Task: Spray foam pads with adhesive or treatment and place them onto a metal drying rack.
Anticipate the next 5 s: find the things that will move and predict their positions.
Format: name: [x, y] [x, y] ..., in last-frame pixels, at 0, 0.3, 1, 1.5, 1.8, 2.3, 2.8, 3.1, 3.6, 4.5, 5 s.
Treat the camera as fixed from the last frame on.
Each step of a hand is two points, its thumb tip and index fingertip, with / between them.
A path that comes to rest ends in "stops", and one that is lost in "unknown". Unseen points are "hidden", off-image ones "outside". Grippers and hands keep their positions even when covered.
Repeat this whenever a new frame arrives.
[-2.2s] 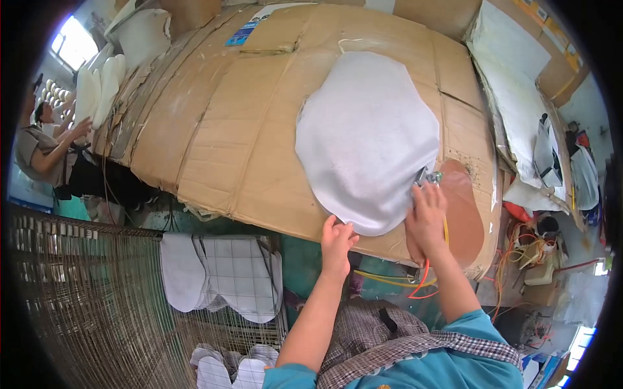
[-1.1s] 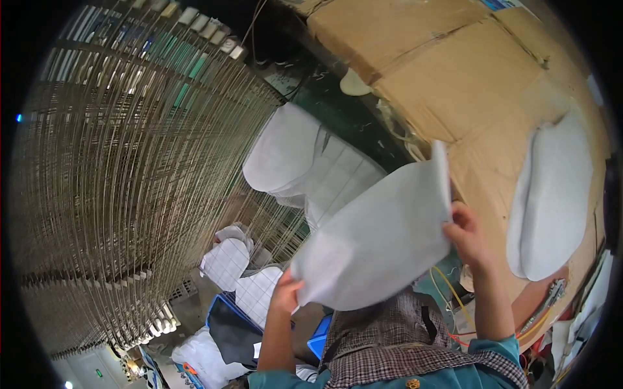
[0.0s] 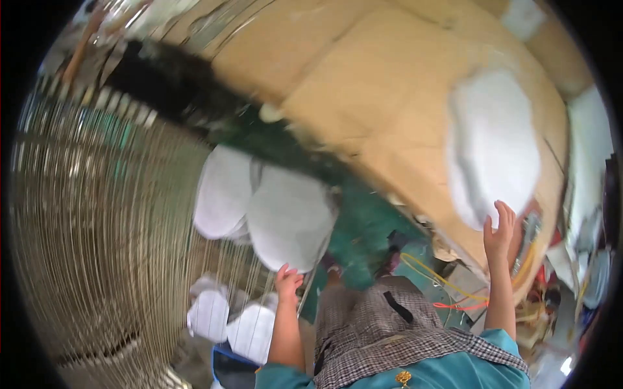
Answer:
metal spray gun: [530, 230] [528, 222] [549, 307] [557, 308] [556, 315] [554, 324] [560, 313] [553, 323] [541, 344] [547, 339] [547, 337]
left hand: [295, 275]/[287, 264] [389, 233]/[389, 218] [461, 215]/[468, 193] [331, 248]/[325, 239] [352, 252]/[348, 244] [378, 242]/[375, 232] [395, 219]/[393, 211] [419, 204]/[417, 196] [425, 175]/[422, 164] [452, 173]/[450, 173] [469, 202]/[462, 198]
right hand: [491, 219]/[497, 203] [508, 241]/[523, 229] [537, 318]/[551, 296] [551, 311]/[561, 293] [545, 325]/[556, 305] [541, 334]/[554, 314] [550, 318]/[560, 301] [543, 329]/[553, 312] [529, 353]/[542, 331] [538, 344]/[549, 325] [538, 343]/[548, 325]

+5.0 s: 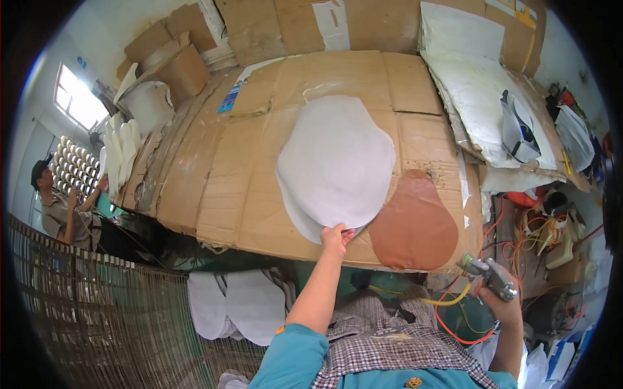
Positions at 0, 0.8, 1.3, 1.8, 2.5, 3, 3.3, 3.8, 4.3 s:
metal spray gun: [491, 276] [492, 265] [490, 259] [497, 286] [496, 283] [465, 263] [480, 279] [493, 283] [457, 187]
white saddle-shaped sheet: [336, 162] [326, 176] [214, 303] [210, 299] [217, 288] [220, 285] [222, 284] [226, 274] [234, 281]
left hand: [343, 224]/[339, 224] [294, 225]/[290, 211] [150, 284]/[160, 256] [162, 297]/[171, 269] [167, 287]/[179, 259] [172, 283]/[182, 256] [170, 282]/[181, 256] [176, 272]/[189, 248] [187, 289]/[194, 269]
right hand: [481, 290]/[484, 264] [483, 284]/[490, 248] [482, 276]/[490, 243] [488, 301]/[496, 270] [484, 299]/[497, 267] [456, 278]/[464, 246] [472, 291]/[481, 257] [483, 297]/[490, 266] [451, 194]/[453, 189]

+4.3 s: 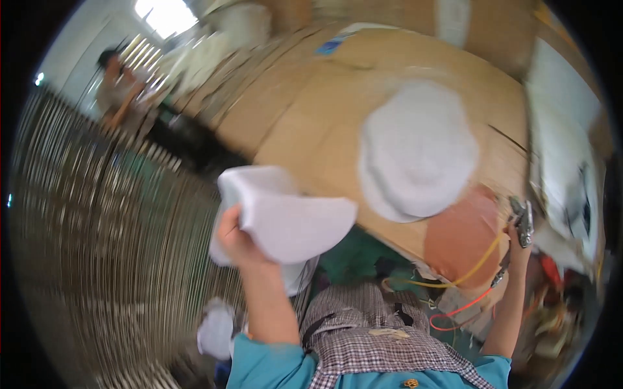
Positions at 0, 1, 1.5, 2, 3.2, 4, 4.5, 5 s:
metal spray gun: [523, 222] hidden hidden [458, 211] stops
white saddle-shaped sheet: [284, 216] [245, 307] [213, 330] stops
white saddle-shaped sheet: [421, 148] [421, 148] [421, 148] [416, 150] [334, 245] [245, 351] stops
metal wire rack shelf: hidden hidden hidden hidden hidden hidden [173, 312] [215, 291]
left hand: [237, 205]/[255, 187] [206, 341]/[207, 335] [214, 372]/[217, 371] [267, 274]/[268, 269] [301, 293]/[299, 282] [232, 382]/[229, 382] [156, 343]/[157, 341] [307, 367]/[309, 366]
right hand: [511, 226]/[514, 223] [238, 277]/[238, 267] [252, 333]/[253, 330] [393, 200]/[395, 190] [402, 193]/[403, 197] [286, 329]/[287, 326] [306, 303]/[306, 301] [353, 269]/[350, 266]

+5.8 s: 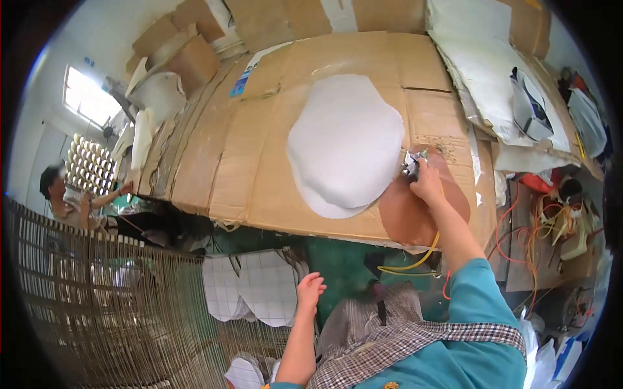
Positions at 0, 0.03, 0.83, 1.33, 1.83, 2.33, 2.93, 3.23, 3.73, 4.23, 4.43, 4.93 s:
metal spray gun: [413, 164] [414, 167] [352, 304] [375, 283] [387, 272] [470, 257] [475, 259] [491, 270] [502, 272] [491, 256] [480, 250] [489, 241]
left hand: [319, 281]/[317, 277] [322, 276]/[320, 271] [351, 314]/[353, 306] [375, 297]/[376, 288] [387, 287]/[397, 268] [345, 248]/[343, 235] [325, 270]/[323, 266] [321, 270]/[320, 266] [325, 261]/[324, 258] [325, 232]/[324, 229] [322, 211]/[320, 208] [329, 191]/[315, 186]
right hand: [419, 184]/[421, 162] [418, 184]/[420, 163] [339, 315]/[335, 308] [361, 295]/[360, 268] [374, 287]/[369, 267] [454, 278]/[462, 241] [460, 281]/[472, 240] [477, 287]/[489, 249] [485, 292]/[497, 257] [478, 277]/[484, 244] [469, 269]/[474, 236] [480, 256]/[484, 225]

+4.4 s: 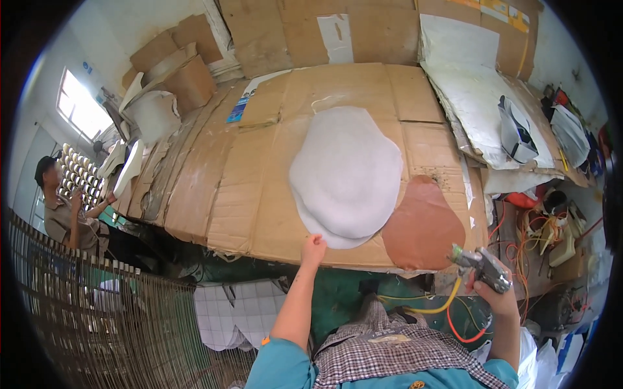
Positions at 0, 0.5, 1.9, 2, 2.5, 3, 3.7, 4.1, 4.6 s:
metal spray gun: [483, 266] [488, 258] [489, 236] [493, 235] [490, 262] [483, 259] [498, 270] [500, 275] [500, 308]
white saddle-shaped sheet: [346, 172] [349, 172] [348, 166] [350, 169] [317, 216] [303, 239] [351, 183] [349, 195] [349, 197]
left hand: [326, 241]/[323, 238] [332, 221]/[318, 216] [350, 219]/[348, 226] [353, 215]/[349, 224] [265, 234]/[269, 219] [264, 181]/[277, 174] [302, 226]/[299, 208] [303, 240]/[300, 228] [313, 243]/[308, 235]
right hand: [475, 283]/[477, 256] [483, 272]/[484, 245] [481, 256]/[482, 235] [484, 253]/[485, 234] [489, 277]/[484, 255] [481, 277]/[475, 254] [494, 287]/[494, 258] [492, 296]/[497, 263] [496, 325]/[502, 289]

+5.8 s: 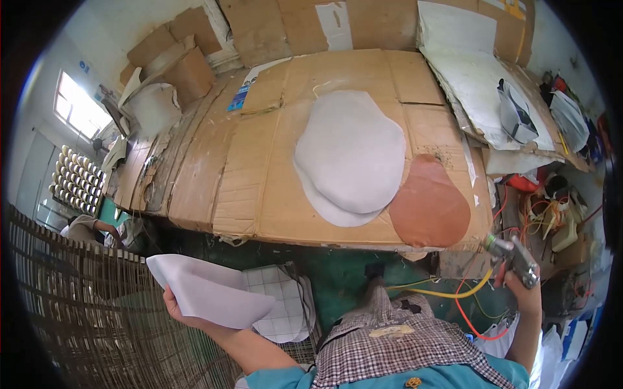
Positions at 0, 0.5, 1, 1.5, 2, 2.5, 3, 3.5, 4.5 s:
metal spray gun: [515, 257] [513, 255] [499, 266] [493, 230] [478, 262] [498, 262] [506, 225] [434, 156] hidden
white saddle-shaped sheet: [212, 292] [246, 268] [242, 262] [241, 268] [252, 260] [252, 256] [245, 263] [209, 269] [219, 306]
left hand: [170, 287]/[182, 262] [182, 270]/[194, 245] [190, 262]/[202, 240] [194, 265]/[205, 244] [202, 258]/[215, 237] [202, 254]/[213, 235] [190, 260]/[203, 242] [166, 262]/[165, 252] [208, 344]/[208, 339]
right hand: [505, 274]/[508, 245] [505, 273]/[507, 250] [491, 282]/[494, 247] [484, 245]/[487, 221] [474, 275]/[475, 242] [492, 276]/[497, 244] [497, 246]/[501, 217] [432, 167]/[433, 155] [230, 261]/[227, 252]

